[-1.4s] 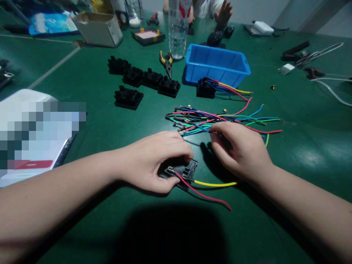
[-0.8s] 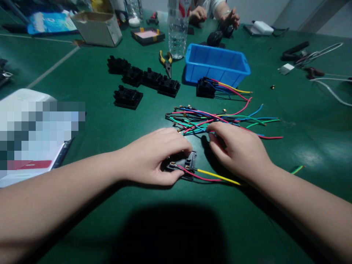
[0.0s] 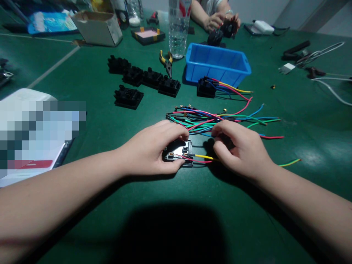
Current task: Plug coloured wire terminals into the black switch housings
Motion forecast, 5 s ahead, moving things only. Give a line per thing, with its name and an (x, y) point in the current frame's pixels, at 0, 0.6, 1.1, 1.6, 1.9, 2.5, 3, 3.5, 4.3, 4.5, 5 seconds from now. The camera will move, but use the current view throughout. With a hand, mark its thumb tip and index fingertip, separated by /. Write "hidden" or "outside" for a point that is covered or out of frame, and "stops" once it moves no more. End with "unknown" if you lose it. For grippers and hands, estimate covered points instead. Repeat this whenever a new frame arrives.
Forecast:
blue wire with brass terminal: (207, 134) (206, 138) (204, 138) (207, 137) (207, 138) (210, 145) (204, 148) (202, 149) (197, 151) stops
left hand: (181, 158)/(186, 144) (182, 162)/(187, 146) (182, 163)/(187, 147) (182, 163)/(186, 147) (184, 163)/(188, 146) (183, 164)/(187, 147) (183, 163)/(187, 147) (184, 162)/(191, 147) (185, 162)/(189, 152) (186, 163)/(188, 153) (185, 164)/(188, 155)
right hand: (217, 141)/(212, 141) (213, 142)/(209, 144) (211, 144)/(208, 146) (213, 142)/(211, 145) (213, 143)/(211, 147) (217, 148)/(215, 154) (213, 154)/(212, 160) (211, 154)/(210, 159) (209, 157)/(202, 158) (206, 161)/(197, 156) (207, 158)/(196, 155)

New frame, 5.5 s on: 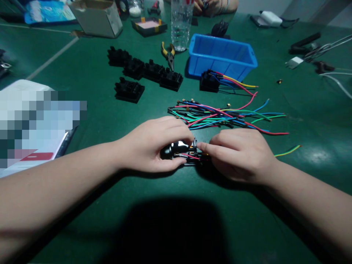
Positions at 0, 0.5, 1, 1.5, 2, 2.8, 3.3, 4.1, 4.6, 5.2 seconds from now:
right hand: (210, 154)/(200, 150) (206, 160)/(199, 152) (206, 156)/(200, 152) (206, 157)/(201, 152) (206, 157)/(202, 154) stops

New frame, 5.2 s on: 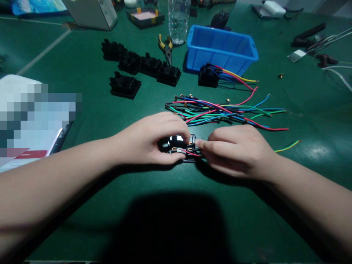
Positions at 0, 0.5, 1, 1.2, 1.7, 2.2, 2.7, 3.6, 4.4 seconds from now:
black switch housing with red and yellow wires: (179, 148) (180, 147) (179, 146) (179, 147) (180, 145) (189, 147) (196, 147) (190, 142) (193, 142)
left hand: (183, 155)/(186, 146) (185, 155)/(190, 143) (184, 155)/(189, 141) (185, 155)/(189, 143) (191, 155)/(189, 140) (186, 135)/(190, 139) (196, 127)/(202, 130) (173, 143)/(186, 143) (179, 148)/(193, 143)
right hand: (204, 155)/(200, 152) (204, 153)/(197, 148) (204, 155)/(192, 148) (203, 156)/(193, 148) (204, 157)/(191, 149) (203, 156)/(191, 149) (202, 158)/(192, 150) (204, 153)/(202, 154) (207, 152)/(194, 146)

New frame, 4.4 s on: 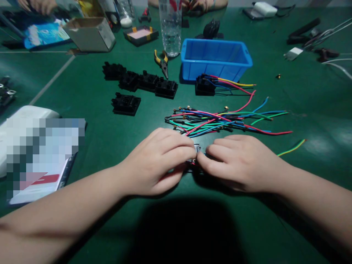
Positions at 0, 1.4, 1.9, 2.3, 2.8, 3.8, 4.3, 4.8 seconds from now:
black switch housing with red and yellow wires: (194, 158) (185, 160) (185, 160) (185, 160) (185, 160) (190, 163) stops
left hand: (181, 164)/(194, 159) (187, 162)/(188, 151) (188, 163)/(189, 151) (188, 164)/(189, 151) (188, 163)/(189, 150) (191, 168)/(190, 153) stops
right hand: (208, 166)/(195, 159) (211, 172)/(198, 167) (208, 173)/(198, 167) (208, 167)/(197, 161) (207, 167)/(196, 161) (212, 148)/(223, 153) (208, 147)/(219, 155) (206, 153)/(219, 165)

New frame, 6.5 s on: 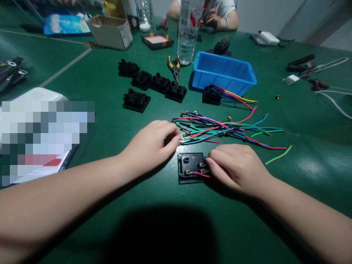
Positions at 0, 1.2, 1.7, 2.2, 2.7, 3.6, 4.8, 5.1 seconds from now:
red wire with brass terminal: (205, 132) (205, 132) (205, 132) (205, 132) (204, 131) (203, 133) (203, 147) (208, 150)
left hand: (181, 138)/(177, 143) (186, 149)/(195, 145) (186, 148)/(195, 143) (186, 145)/(192, 141) (184, 141)/(181, 136) (182, 128)/(173, 142) (188, 159)/(194, 162) (192, 170)/(194, 172)
right hand: (208, 161)/(215, 171) (207, 160)/(213, 170) (206, 160)/(213, 170) (207, 160)/(213, 170) (206, 161)/(214, 171) (207, 160)/(213, 170) (207, 161)/(202, 135) (208, 159)/(201, 145)

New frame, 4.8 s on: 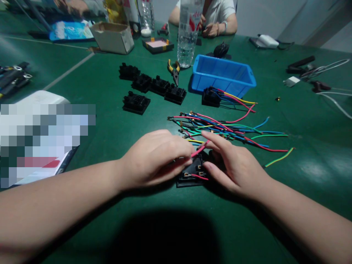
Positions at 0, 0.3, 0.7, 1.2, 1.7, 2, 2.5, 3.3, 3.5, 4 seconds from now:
red wire with brass terminal: (201, 148) (206, 151) (252, 147) (256, 132) (216, 138) (207, 147) (203, 147) (204, 144) (206, 145) (207, 147)
left hand: (186, 161)/(191, 164) (190, 172)/(192, 174) (193, 182)/(197, 169) (191, 178)/(196, 168) (192, 177)/(196, 167) (193, 175)/(193, 168) (185, 151)/(183, 150) (187, 148)/(187, 143) (189, 149)/(188, 142) (185, 149)/(184, 148)
right hand: (206, 163)/(201, 136) (206, 161)/(200, 147) (234, 148)/(232, 134) (248, 154)/(246, 148) (228, 153)/(215, 130) (217, 155)/(203, 144) (215, 155)/(203, 145) (215, 153)/(205, 144) (215, 153)/(206, 145) (218, 157)/(209, 150)

